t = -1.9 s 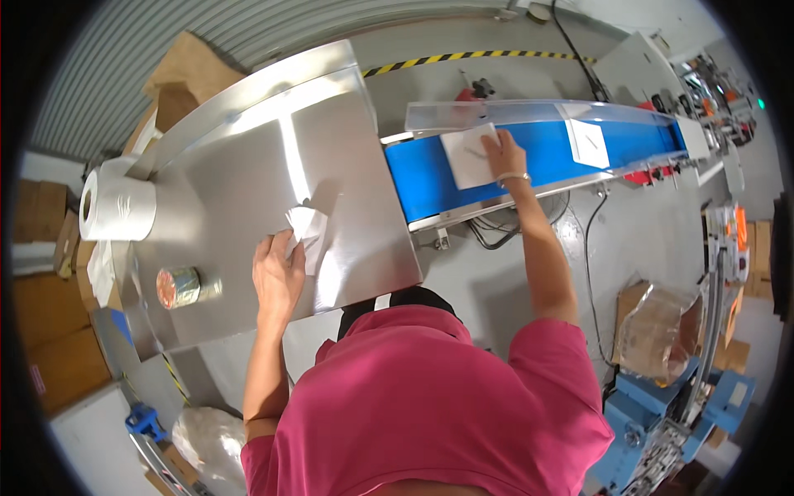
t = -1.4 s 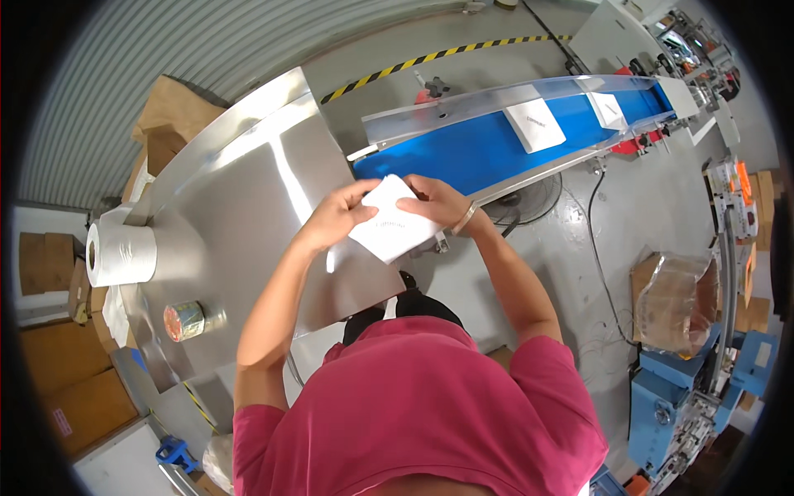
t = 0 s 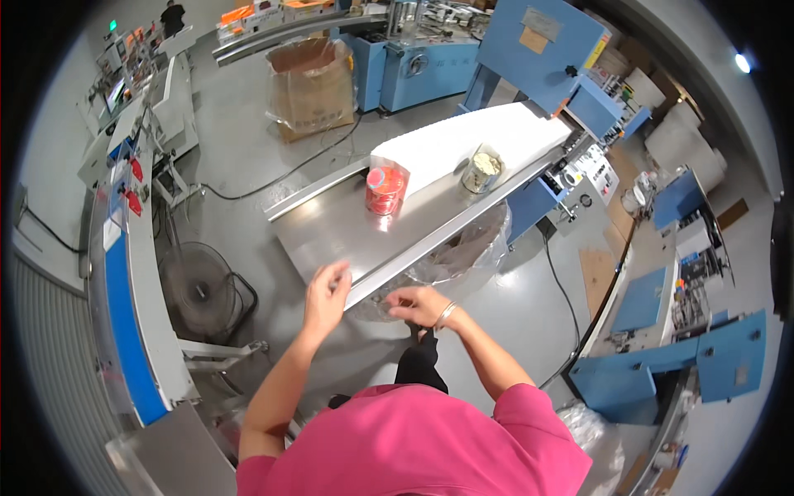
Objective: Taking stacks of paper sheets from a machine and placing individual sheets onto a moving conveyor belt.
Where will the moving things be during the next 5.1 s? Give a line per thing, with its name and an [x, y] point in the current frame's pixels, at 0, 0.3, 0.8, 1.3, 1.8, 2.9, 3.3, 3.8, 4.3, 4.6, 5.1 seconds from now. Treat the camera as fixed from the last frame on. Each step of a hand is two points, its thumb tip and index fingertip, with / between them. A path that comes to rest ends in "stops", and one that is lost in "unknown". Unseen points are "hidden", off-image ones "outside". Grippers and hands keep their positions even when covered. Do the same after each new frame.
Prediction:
long stack of white paper sheets: [440, 146] [440, 146] [435, 150] [442, 150] [440, 149] [425, 155] [379, 183] [381, 187] [382, 191] [389, 192] [396, 183]
red plastic bottle: [385, 191] [393, 183] [406, 225] [406, 225] [406, 225] [406, 225] [406, 225] [406, 225] [439, 171] [466, 122] [473, 134]
left hand: [347, 275]/[345, 264] [375, 178]/[364, 171] [367, 185]/[364, 190] [378, 160]/[367, 173] [378, 160]/[367, 174] [378, 164]/[360, 172] [291, 217]/[282, 222] unknown
right hand: [393, 314]/[393, 301] [458, 252]/[448, 238] [504, 186]/[495, 185] [489, 116]/[489, 118] [488, 117]/[488, 120] [468, 127]/[473, 132] [413, 162]/[423, 163] [421, 193]/[437, 186] [438, 196]/[444, 151] [462, 127]/[476, 113] [448, 149]/[465, 164]

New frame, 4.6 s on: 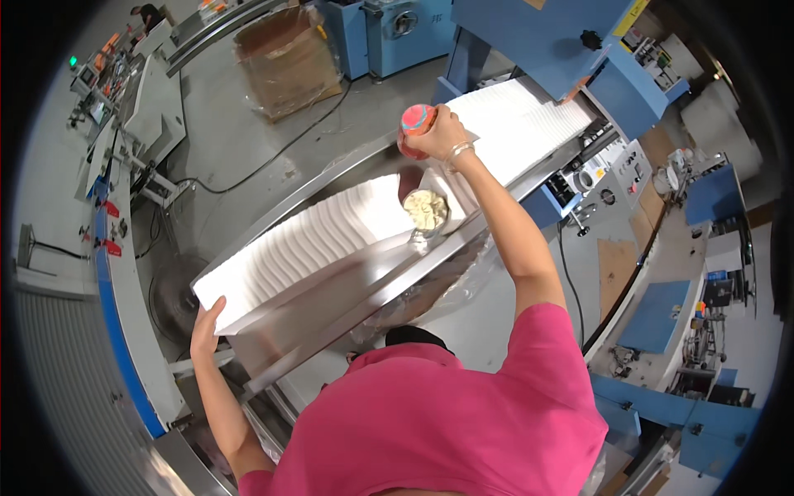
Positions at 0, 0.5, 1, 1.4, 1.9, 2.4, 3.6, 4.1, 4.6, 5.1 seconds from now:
long stack of white paper sheets: [304, 252] [304, 252] [287, 270] [296, 266] [282, 278] [172, 391] outside stops
red plastic bottle: [417, 129] [433, 141] [433, 141] [433, 141] [433, 141] hidden hidden hidden hidden hidden
small white paper bundle: hidden hidden hidden hidden hidden hidden hidden [150, 456] [148, 399] [83, 332]
left hand: [221, 298]/[215, 287] [219, 297]/[216, 290] [211, 288]/[217, 279] [239, 287]/[237, 269] [234, 316]/[237, 299] [183, 438]/[173, 428] [167, 445]/[162, 464] [180, 450]/[170, 452] [181, 454]/[173, 459] [181, 456]/[173, 462]
right hand: [407, 139]/[436, 109] [385, 178]/[417, 189] [375, 219]/[400, 207] [361, 252]/[372, 225] [357, 258]/[360, 240] [184, 339]/[170, 306] [165, 440]/[179, 441] [170, 437]/[165, 440] [143, 390]/[143, 380] [169, 435]/[167, 437]

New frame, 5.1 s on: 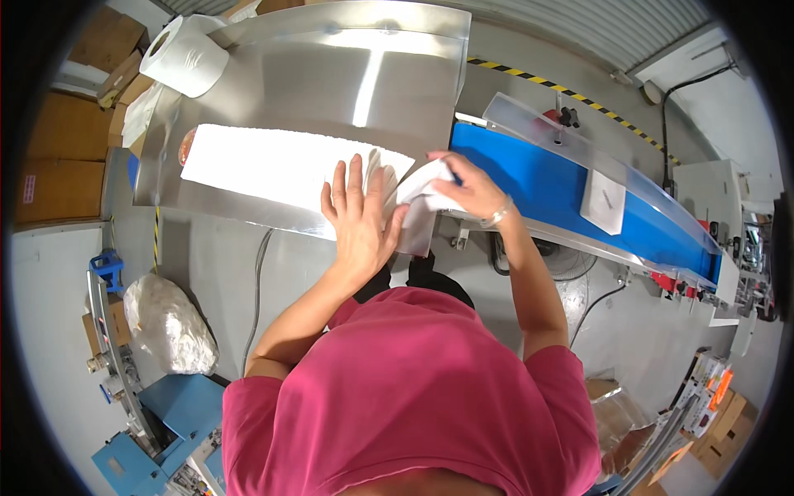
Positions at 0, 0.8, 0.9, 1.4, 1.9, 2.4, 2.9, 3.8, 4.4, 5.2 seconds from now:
long stack of white paper sheets: [292, 167] [284, 165] [285, 166] [280, 163] [279, 164] [273, 161] [268, 160] [264, 157] [257, 157] [254, 156]
small white paper bundle: [424, 190] [616, 204] [616, 204] [616, 204] [616, 204] [616, 204] hidden hidden hidden hidden
small white paper bundle: hidden [435, 174] [449, 171] [670, 243] [670, 243] [670, 243] [670, 243] hidden hidden hidden
small white paper bundle: hidden hidden hidden [387, 163] [529, 174] [597, 210] [597, 210] [597, 210] hidden hidden
small white paper bundle: hidden hidden hidden hidden hidden [382, 180] [639, 229] [639, 229] [639, 229] hidden
small white paper bundle: hidden hidden hidden hidden hidden hidden [353, 172] [664, 235] stops
small white paper bundle: hidden hidden hidden hidden hidden hidden hidden [284, 177] [517, 172] [638, 221]
small white paper bundle: hidden hidden hidden hidden hidden hidden hidden hidden [244, 160] [511, 160]
left hand: [389, 204]/[388, 176] [383, 202]/[370, 171] [379, 202]/[368, 171] [377, 202]/[383, 184] [366, 198]/[367, 179] [362, 197]/[348, 168] [355, 194]/[360, 177] [350, 193]/[354, 174] [334, 187]/[337, 171] [324, 186]/[328, 170]
right hand: [440, 180]/[440, 163] [464, 164]/[467, 161] [478, 158]/[481, 161] [410, 193]/[402, 161] [549, 169]/[576, 163] [432, 166]/[434, 157] [445, 172]/[456, 139] [384, 182]/[376, 150] [499, 163]/[522, 143] [517, 162]/[545, 149]

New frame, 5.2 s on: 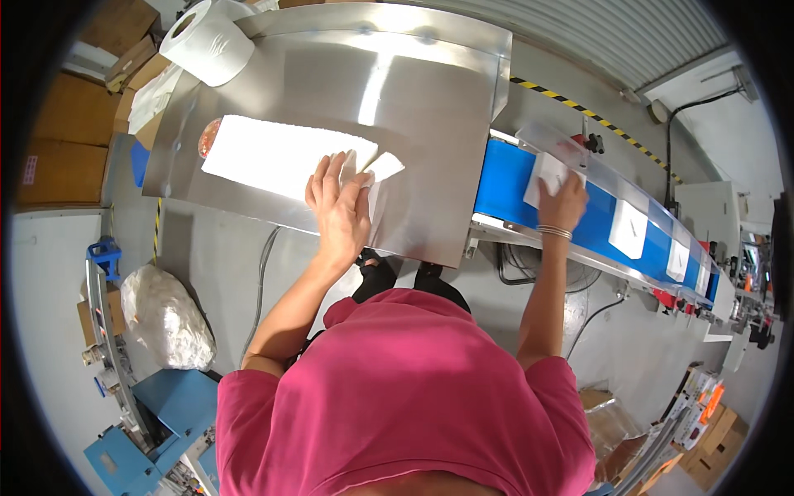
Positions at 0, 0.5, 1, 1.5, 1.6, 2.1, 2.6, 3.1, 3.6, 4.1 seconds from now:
long stack of white paper sheets: [288, 155] [290, 159] [281, 157] [288, 155] [284, 157] [278, 153] [278, 154] [271, 153] stops
small white paper bundle: [552, 184] [687, 267] [687, 267] [687, 267] [687, 267] [687, 267] hidden hidden hidden hidden
small white paper bundle: [385, 167] [436, 182] [661, 240] [661, 240] [661, 240] [661, 240] [661, 240] [661, 240] hidden hidden
small white paper bundle: hidden hidden [373, 171] [510, 183] [538, 185] [607, 215] [607, 215] [607, 215] [607, 215] hidden
small white paper bundle: hidden hidden hidden hidden hidden [316, 154] [533, 184] [617, 215] stops
small white paper bundle: hidden hidden hidden hidden hidden hidden hidden [389, 178] [558, 196] [558, 196]
small white paper bundle: hidden hidden hidden hidden hidden hidden hidden hidden [347, 156] [447, 177]
left hand: [360, 192]/[366, 176] [350, 187]/[347, 164] [352, 187]/[356, 176] [340, 183]/[339, 161] [340, 184]/[340, 165] [347, 185]/[344, 158] [333, 184]/[334, 163] [327, 181]/[318, 157] [327, 181]/[331, 165] [316, 179]/[314, 156]
right hand: [541, 180]/[568, 169] [450, 171]/[455, 163] [429, 184]/[435, 153] [524, 180]/[526, 183] [551, 182]/[566, 186] [375, 176]/[374, 146] [545, 177]/[581, 172] [411, 166]/[411, 163] [465, 166]/[477, 145] [462, 167]/[466, 164]

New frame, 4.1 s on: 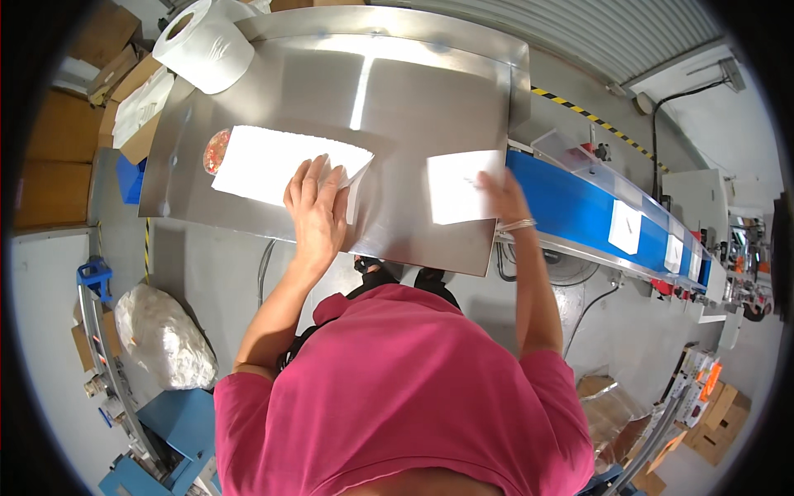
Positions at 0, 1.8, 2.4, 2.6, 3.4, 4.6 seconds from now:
long stack of white paper sheets: [290, 167] [277, 167] [273, 163] [274, 164] [271, 162] [268, 162]
small white paper bundle: hidden [404, 186] [576, 212] [576, 212] [576, 212] hidden
small white paper bundle: hidden hidden [336, 181] [366, 184] [588, 209] hidden
small white paper bundle: hidden hidden hidden hidden [324, 173] [615, 221]
left hand: [341, 194]/[340, 170] [319, 191]/[314, 167] [324, 193]/[329, 177] [314, 186]/[305, 161] [317, 194]/[320, 176] [292, 183]/[286, 159]
right hand: [480, 176]/[480, 173] [431, 173]/[436, 167] [362, 191]/[365, 156] [399, 175]/[401, 161] [346, 185]/[344, 153] [409, 170]/[413, 156]

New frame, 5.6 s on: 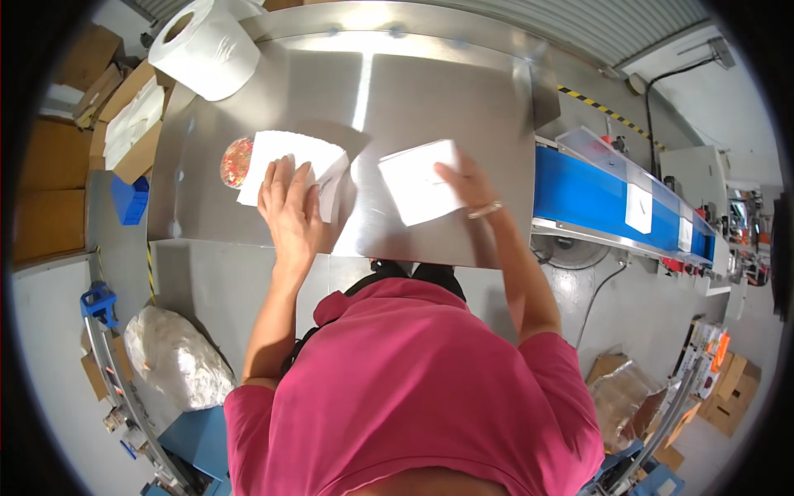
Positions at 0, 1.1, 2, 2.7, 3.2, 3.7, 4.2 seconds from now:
long stack of white paper sheets: [293, 171] [288, 169] [288, 157] [463, 195] [486, 196] [478, 186] [471, 187]
small white paper bundle: [422, 182] [602, 195] [602, 195] hidden hidden hidden hidden
small white paper bundle: hidden [470, 169] [628, 208] [628, 208] hidden hidden hidden
small white paper bundle: hidden hidden [340, 180] [674, 226] [674, 226] hidden hidden
small white paper bundle: hidden hidden hidden [596, 191] [655, 215] stops
small white paper bundle: hidden hidden hidden hidden hidden [530, 208] [548, 193]
left hand: [314, 189]/[306, 164] [297, 187]/[298, 165] [307, 188]/[266, 149] [448, 214]/[446, 175] [477, 226]/[488, 201] [474, 222]/[490, 206] [464, 211]/[464, 187]
right hand: [437, 164]/[438, 160] [479, 158]/[484, 160] [353, 172]/[360, 157] [603, 180]/[605, 183] [533, 218]/[538, 191] [500, 213]/[505, 185] [559, 187]/[560, 182]

